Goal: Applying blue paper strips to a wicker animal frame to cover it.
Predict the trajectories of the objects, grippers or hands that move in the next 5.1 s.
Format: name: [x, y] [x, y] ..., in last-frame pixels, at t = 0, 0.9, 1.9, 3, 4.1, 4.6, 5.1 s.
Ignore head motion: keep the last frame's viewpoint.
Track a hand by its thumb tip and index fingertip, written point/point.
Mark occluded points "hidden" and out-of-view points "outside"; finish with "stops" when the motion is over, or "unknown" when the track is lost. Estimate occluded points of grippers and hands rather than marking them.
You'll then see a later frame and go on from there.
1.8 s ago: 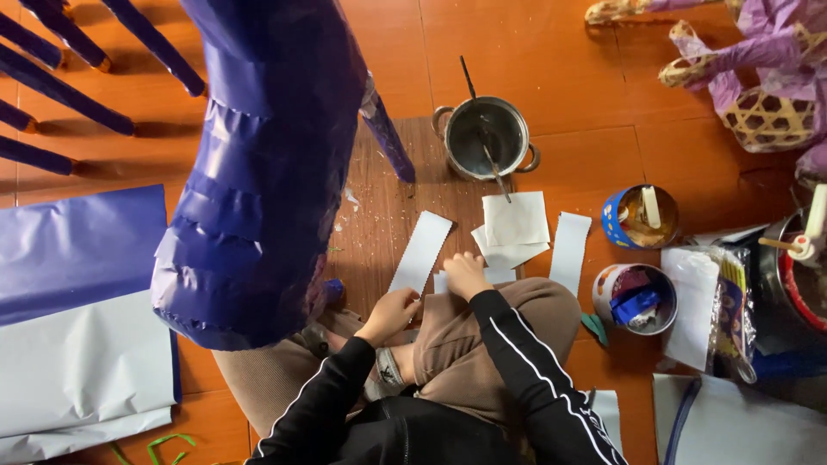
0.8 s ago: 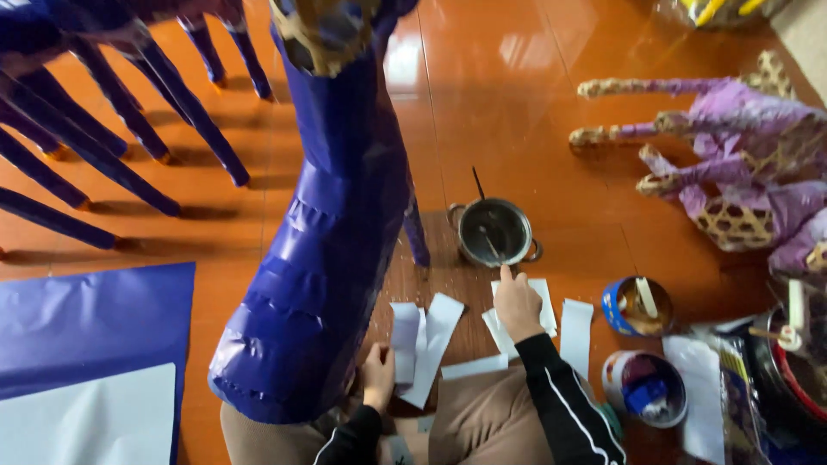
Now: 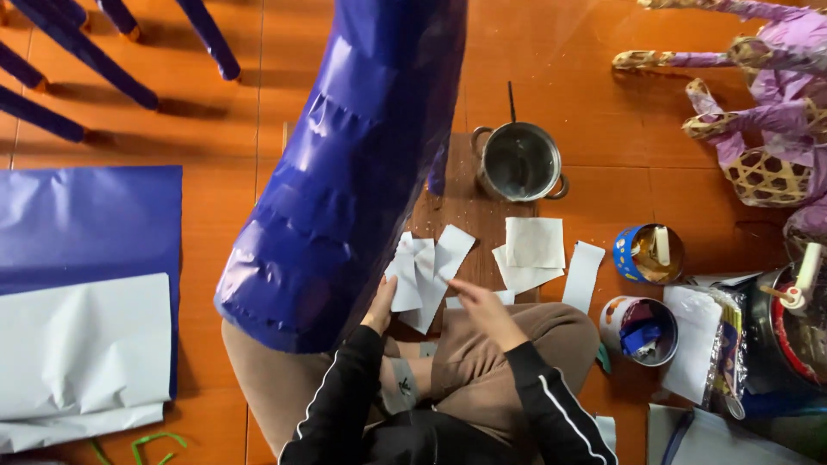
thin glue brush: [448, 282] [429, 340] [417, 261] [548, 216] stops
blue paper strip with white back: [403, 274] [405, 281] [403, 273] [467, 233] outside outside outside
left hand: [398, 271]/[386, 270] [394, 281]/[397, 288] [397, 287]/[391, 286] [432, 260]/[433, 240] outside outside outside
right hand: [462, 295]/[450, 279] [459, 361]/[449, 351] [438, 288]/[422, 264] [478, 277]/[475, 275] outside outside outside

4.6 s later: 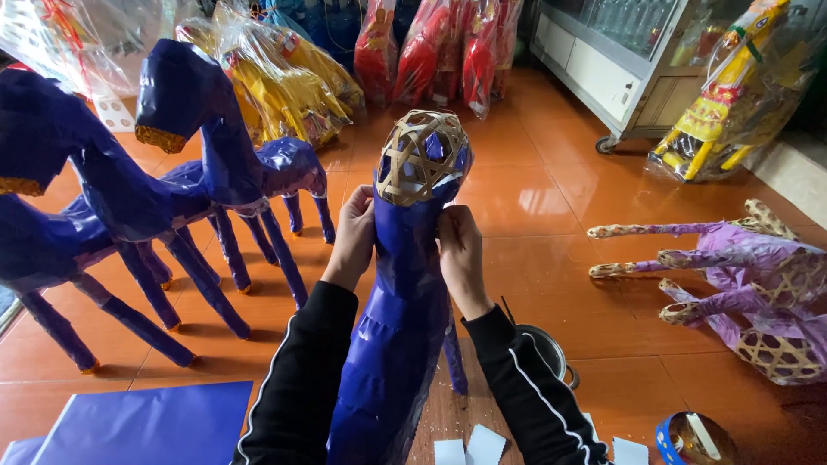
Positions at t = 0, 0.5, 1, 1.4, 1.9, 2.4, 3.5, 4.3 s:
thin glue brush: [543, 373] [543, 373] [543, 373] [543, 373] [543, 373] [543, 373] [516, 379] outside
blue paper strip with white back: [454, 439] [454, 439] [454, 439] [454, 439] [454, 439] outside outside outside
left hand: [380, 193]/[387, 198] [397, 203]/[395, 197] [363, 183]/[397, 198] [354, 183]/[395, 194] [363, 415]/[386, 407] outside outside outside
right hand: [446, 216]/[437, 227] [442, 213]/[429, 221] [451, 198]/[463, 194] [453, 189]/[473, 184] [463, 448]/[459, 439] outside [530, 410]/[518, 397] outside

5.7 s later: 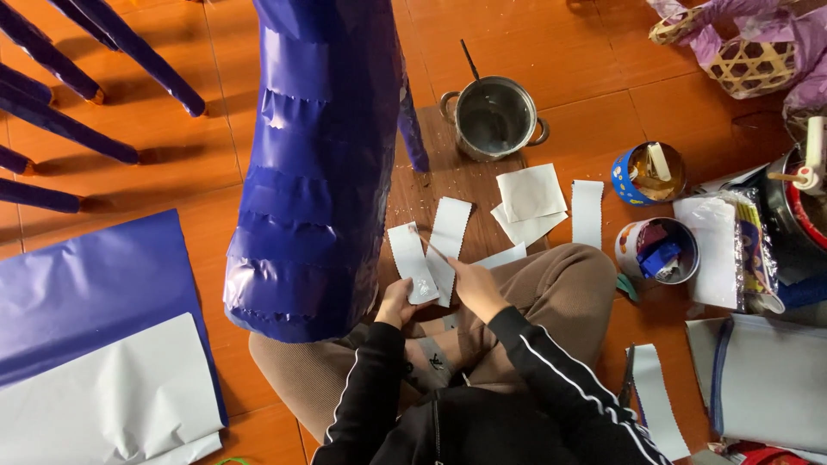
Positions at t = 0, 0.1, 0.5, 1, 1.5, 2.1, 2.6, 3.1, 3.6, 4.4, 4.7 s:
thin glue brush: [435, 251] [437, 257] [472, 205] [493, 163] stops
blue paper strip with white back: [412, 264] [414, 262] [411, 265] [428, 238] [326, 201] outside outside outside outside outside outside
left hand: [410, 276]/[408, 277] [410, 276]/[409, 278] [411, 280]/[410, 280] [405, 251]/[416, 243] [276, 211]/[261, 189] outside outside outside outside outside outside
right hand: [462, 273]/[448, 255] [466, 277]/[453, 261] [484, 233]/[478, 211] [439, 251]/[434, 248] [406, 225]/[390, 208] outside outside outside outside outside outside

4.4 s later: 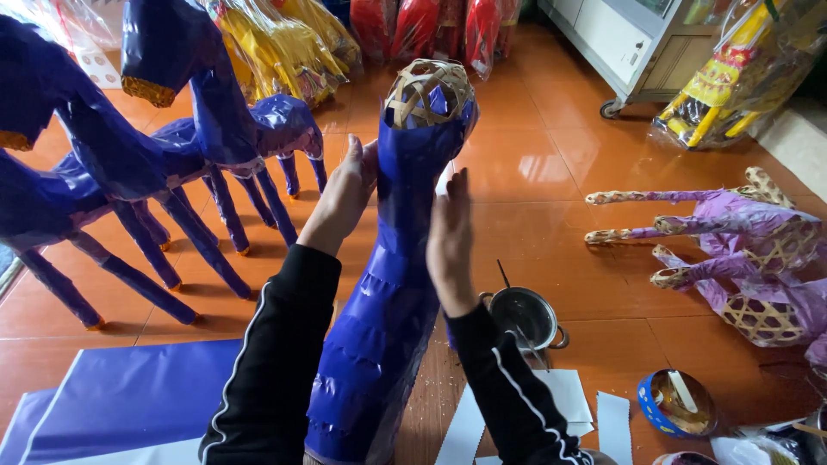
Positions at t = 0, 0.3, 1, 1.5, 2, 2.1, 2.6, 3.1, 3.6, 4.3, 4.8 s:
thin glue brush: [530, 346] [530, 346] [530, 346] [530, 346] [528, 315] [524, 337] [509, 350] [448, 390] outside [450, 379] [461, 376]
blue paper strip with white back: [463, 429] [463, 429] [469, 404] [468, 398] [455, 401] [456, 400] [444, 400] [437, 403] [439, 414] [444, 400] [443, 383]
left hand: [352, 133]/[392, 132] [365, 147]/[393, 155] [452, 443]/[456, 440] [440, 434]/[443, 435] [439, 445]/[441, 432] [440, 445]/[440, 431] [425, 434]/[431, 430] [431, 431]/[425, 430] [435, 439]/[438, 445] [436, 433]/[431, 440] [429, 448]/[431, 422]
right hand: [441, 193]/[459, 166] [409, 188]/[441, 159] [454, 451]/[450, 441] [457, 432]/[459, 427] [536, 349]/[536, 330] [528, 367]/[533, 348] [518, 364]/[506, 366] [478, 417]/[462, 397] outside [469, 404]/[458, 393] [479, 398]/[469, 391]

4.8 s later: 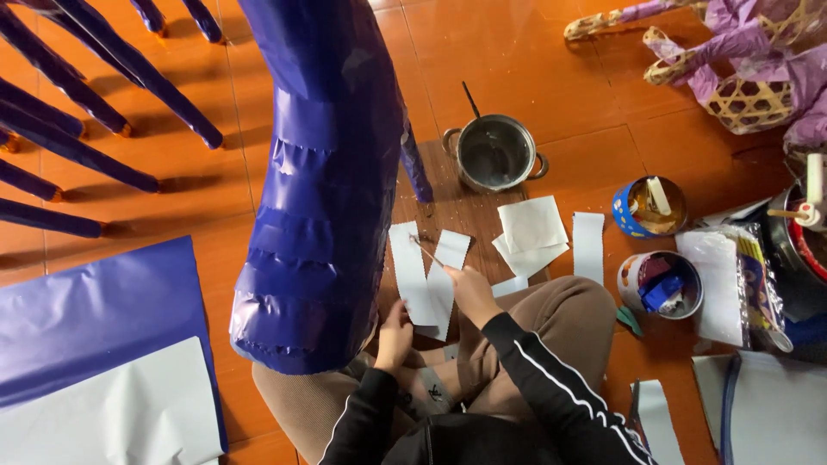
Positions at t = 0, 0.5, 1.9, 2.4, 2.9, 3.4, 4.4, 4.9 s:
thin glue brush: [432, 254] [484, 197] [481, 247] stops
blue paper strip with white back: [410, 273] [412, 290] outside outside outside outside outside outside
left hand: [408, 326]/[407, 302] [427, 307]/[427, 305] outside outside outside outside [76, 157]/[101, 145] [367, 392]/[357, 366]
right hand: [453, 272]/[442, 266] [504, 238]/[494, 213] outside outside outside outside [395, 140]/[370, 89] [385, 183]/[374, 172]

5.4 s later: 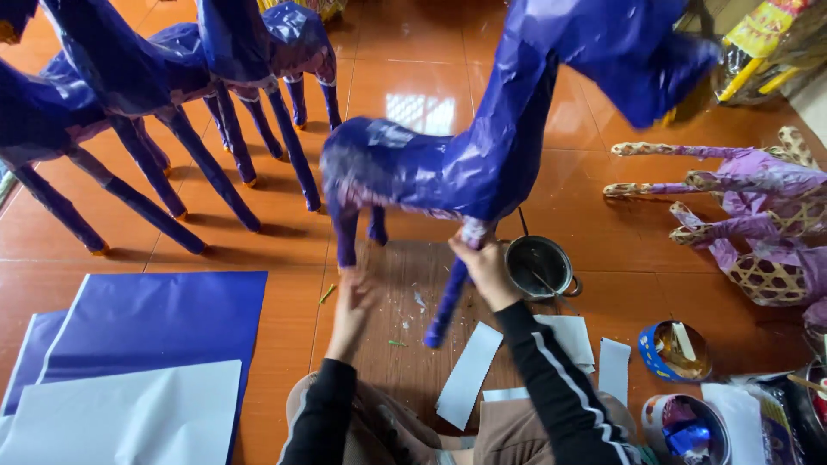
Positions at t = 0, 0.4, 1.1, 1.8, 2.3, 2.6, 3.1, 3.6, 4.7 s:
blue paper-covered wicker horse: [478, 161] [447, 164] [437, 161] [449, 179] stops
thin glue brush: [548, 287] [548, 287] [548, 287] [557, 297] [549, 289] [549, 288] [449, 340] [451, 341] [442, 403]
blue paper strip with white back: [469, 375] [469, 375] [469, 375] [469, 375] [466, 362] [421, 368] [451, 367] [408, 334] [421, 345]
left hand: [378, 294]/[345, 268] [400, 293]/[384, 270] [384, 281]/[368, 254] [458, 396]/[445, 383] [442, 378]/[446, 371] [405, 358]/[405, 362] [431, 379]/[430, 374] [395, 364]/[391, 356] [429, 364]/[423, 368]
right hand: [442, 242]/[451, 238] [418, 285]/[418, 278] [456, 280]/[455, 249] [556, 331]/[560, 317] [545, 321]/[532, 323] [543, 326]/[536, 318] [462, 374]/[456, 378] [467, 374]/[462, 373] [473, 441]/[457, 427]

